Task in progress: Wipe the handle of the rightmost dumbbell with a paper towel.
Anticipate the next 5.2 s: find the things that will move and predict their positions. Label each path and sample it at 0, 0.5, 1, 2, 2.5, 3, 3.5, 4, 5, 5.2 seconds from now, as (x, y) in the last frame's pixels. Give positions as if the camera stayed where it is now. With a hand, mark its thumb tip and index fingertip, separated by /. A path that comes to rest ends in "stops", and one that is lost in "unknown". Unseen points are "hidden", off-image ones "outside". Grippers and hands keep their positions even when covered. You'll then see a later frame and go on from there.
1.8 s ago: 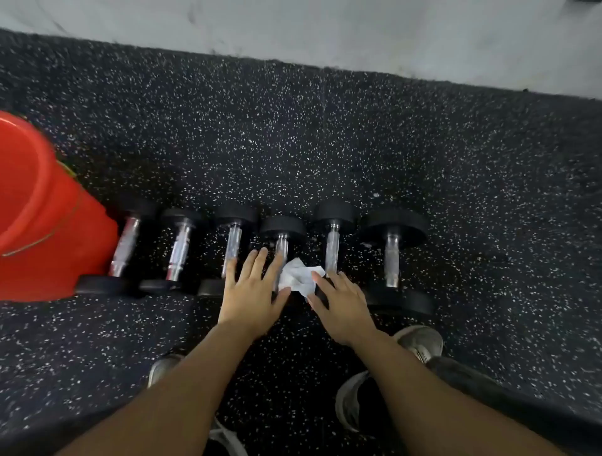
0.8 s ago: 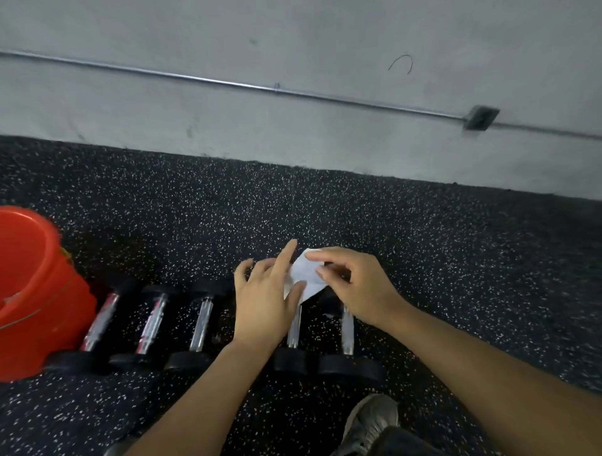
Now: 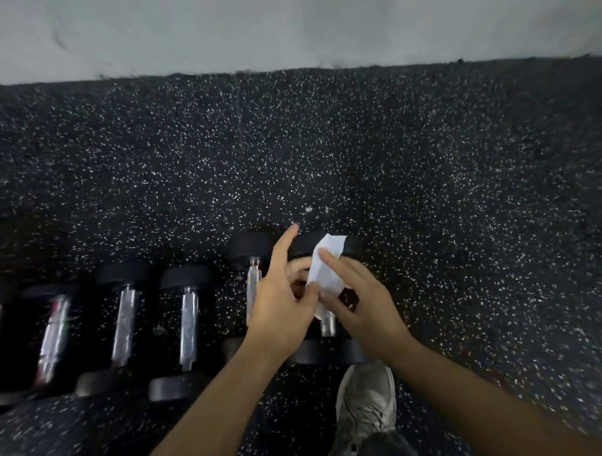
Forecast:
white paper towel: (325, 268) (351, 281) (332, 298) (336, 293) (340, 305) (348, 298) (363, 296) (363, 292) (331, 292) (325, 315)
large black dumbbell with chrome handle: (327, 303) (327, 303) (327, 303) (327, 303) (327, 303) (347, 294) (363, 294) (363, 295) (328, 297) (325, 295)
left hand: (315, 283)/(295, 225) (321, 302)/(298, 260) (340, 300)/(307, 262) (354, 327)/(309, 278) (352, 334)/(305, 288) (376, 335)/(323, 280) (385, 339)/(331, 282) (385, 338)/(337, 282) (337, 338)/(295, 283) (326, 338)/(285, 286)
right hand: (321, 290)/(321, 250) (359, 285)/(352, 269) (338, 304)/(323, 292) (335, 295)/(323, 280) (338, 307)/(324, 294) (346, 300)/(332, 291) (358, 296)/(346, 286) (359, 294)/(348, 284) (330, 295)/(318, 282) (325, 318)/(312, 308)

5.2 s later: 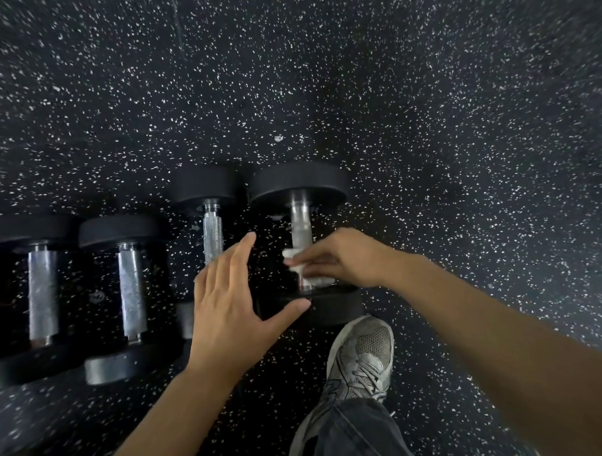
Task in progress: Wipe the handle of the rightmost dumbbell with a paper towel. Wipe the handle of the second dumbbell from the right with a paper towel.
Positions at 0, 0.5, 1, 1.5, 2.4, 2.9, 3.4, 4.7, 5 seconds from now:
white paper towel: (303, 267) (302, 264) (211, 229) (206, 267) (211, 237) (208, 236) (207, 251) (209, 238) (208, 237)
left hand: (305, 298)/(250, 235) (253, 312)/(205, 244) (197, 319)/(153, 259) (197, 318)/(152, 258) (197, 319)/(151, 262) (205, 318)/(156, 259) (211, 316)/(162, 259) (199, 321)/(153, 261) (196, 321)/(151, 262)
right hand: (303, 270)/(287, 259) (298, 269)/(281, 255) (212, 237)/(193, 219) (218, 283)/(197, 281) (203, 227)/(190, 215) (209, 239)/(190, 226) (200, 253)/(186, 246) (211, 250)/(194, 240) (208, 243)/(190, 229)

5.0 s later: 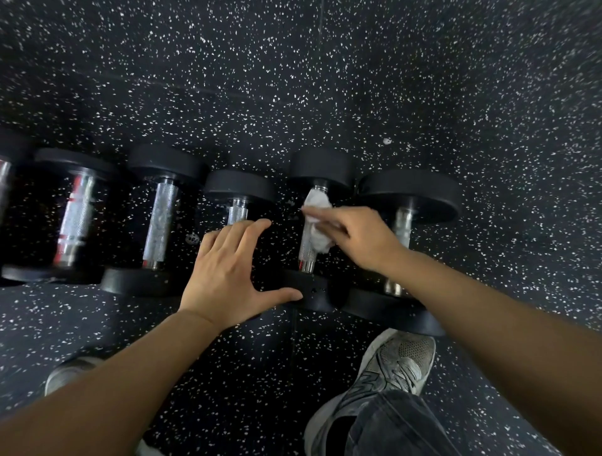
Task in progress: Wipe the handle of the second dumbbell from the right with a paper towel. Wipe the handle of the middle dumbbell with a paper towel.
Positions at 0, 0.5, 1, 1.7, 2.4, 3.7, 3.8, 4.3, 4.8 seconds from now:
white paper towel: (318, 217) (300, 217) (246, 228) (231, 218) (230, 220) (222, 274) (220, 241) (217, 243) (220, 267)
left hand: (301, 290)/(265, 225) (275, 292)/(241, 214) (214, 295)/(188, 212) (217, 307)/(189, 222) (217, 304)/(188, 222) (217, 305)/(186, 223) (218, 305)/(187, 223) (216, 306)/(187, 223) (202, 290)/(179, 214)
right hand: (317, 222)/(303, 205) (291, 234)/(284, 205) (244, 232)/(236, 215) (231, 226)/(222, 212) (230, 220)/(223, 206) (225, 284)/(207, 271) (220, 252)/(206, 235) (214, 257)/(203, 241) (222, 277)/(206, 266)

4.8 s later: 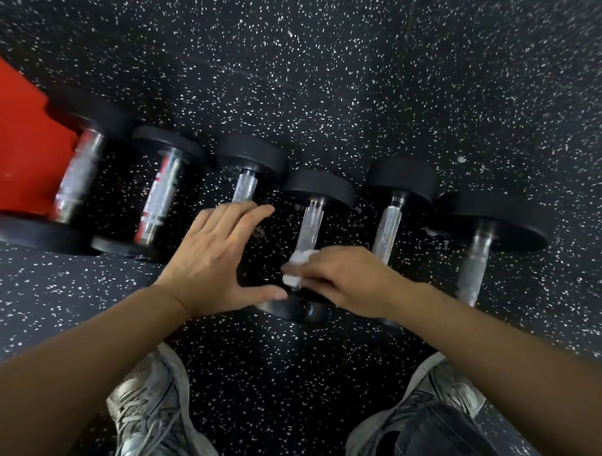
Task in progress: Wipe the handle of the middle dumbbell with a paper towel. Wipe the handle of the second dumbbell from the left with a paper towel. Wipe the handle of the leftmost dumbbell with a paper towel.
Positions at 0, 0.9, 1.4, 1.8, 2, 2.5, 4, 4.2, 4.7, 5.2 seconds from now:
white paper towel: (298, 267) (238, 181) (235, 222) (234, 226) (236, 193) (230, 203) (213, 208) (199, 181) (159, 186) (157, 174)
left hand: (287, 289)/(266, 209) (208, 253)/(183, 181) (206, 253)/(179, 184) (203, 253)/(178, 183) (203, 253)/(178, 183) (200, 251)/(175, 184) (138, 237)/(138, 143) (134, 235)/(103, 137) (113, 237)/(51, 183) (103, 237)/(42, 180)
right hand: (302, 279)/(282, 264) (243, 193)/(235, 170) (241, 236)/(220, 216) (238, 243)/(217, 224) (238, 210)/(222, 183) (230, 218)/(212, 194) (220, 232)/(191, 216) (205, 208)/(181, 192) (165, 204)/(146, 177) (159, 177)/(153, 151)

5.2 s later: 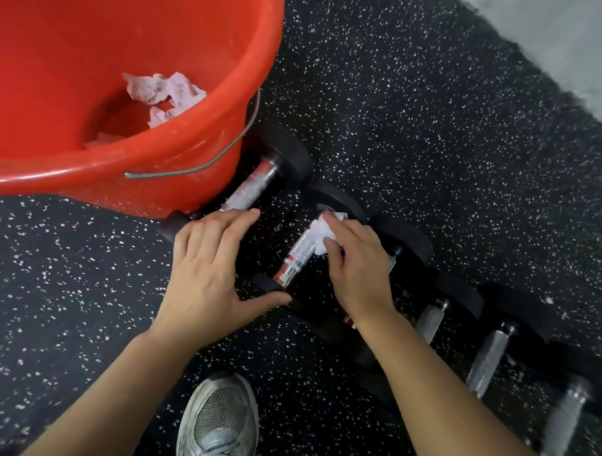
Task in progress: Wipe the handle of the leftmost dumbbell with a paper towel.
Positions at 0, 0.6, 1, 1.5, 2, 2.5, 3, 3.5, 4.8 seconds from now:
white paper towel: (325, 231) (305, 243) (297, 258) (299, 254) (313, 237) (322, 228) (303, 217) (221, 205) (254, 185)
left hand: (290, 288)/(249, 211) (279, 288)/(227, 212) (284, 295)/(229, 212) (284, 294)/(228, 212) (284, 295)/(228, 211) (264, 279)/(212, 207) (244, 264)/(192, 204) (224, 256)/(179, 206) (224, 257)/(180, 205)
right hand: (329, 236)/(329, 210) (307, 256)/(295, 233) (297, 272)/(283, 249) (300, 264)/(288, 241) (318, 244)/(307, 221) (327, 234)/(319, 211) (307, 220)/(298, 198) (226, 226)/(207, 202) (260, 188)/(242, 163)

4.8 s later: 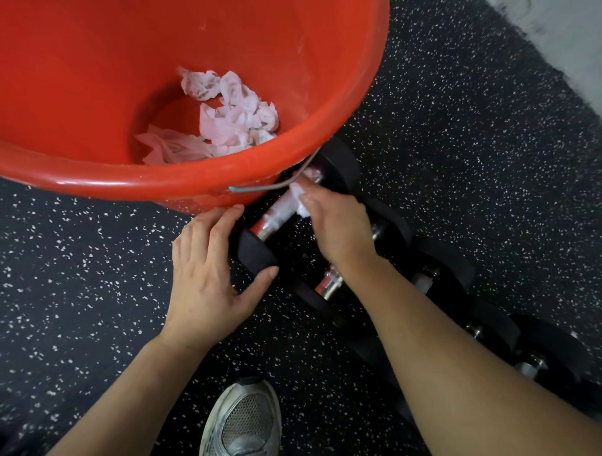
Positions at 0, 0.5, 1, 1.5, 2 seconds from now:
white paper towel: (303, 194) (308, 189) (273, 223) (363, 215) hidden
left hand: (271, 265)/(233, 209) (271, 263)/(232, 209) (270, 267)/(233, 206) (271, 354)/(201, 177) unknown
right hand: (309, 197)/(293, 171) (317, 194)/(302, 167) (264, 229)/(248, 210) (384, 216)/(343, 149) unknown

